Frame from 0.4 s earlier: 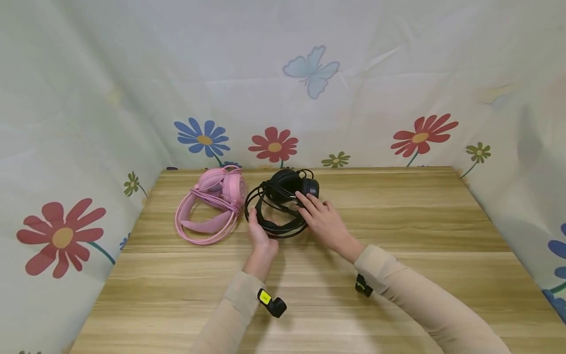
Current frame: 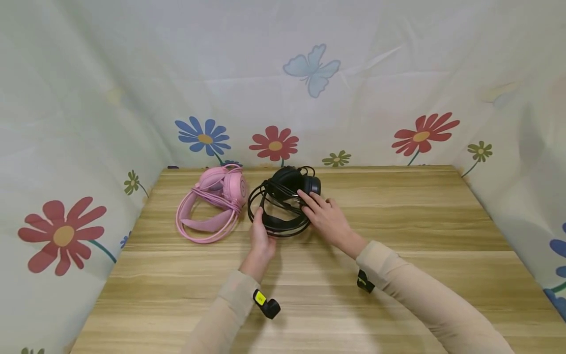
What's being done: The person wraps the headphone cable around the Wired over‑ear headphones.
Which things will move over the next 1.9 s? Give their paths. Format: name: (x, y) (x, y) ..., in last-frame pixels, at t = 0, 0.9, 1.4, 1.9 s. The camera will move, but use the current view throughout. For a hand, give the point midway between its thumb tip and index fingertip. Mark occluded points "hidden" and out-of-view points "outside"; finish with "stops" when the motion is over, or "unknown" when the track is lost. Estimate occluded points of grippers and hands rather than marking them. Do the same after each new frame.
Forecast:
left hand: (271, 207) (266, 222) (260, 221) unknown

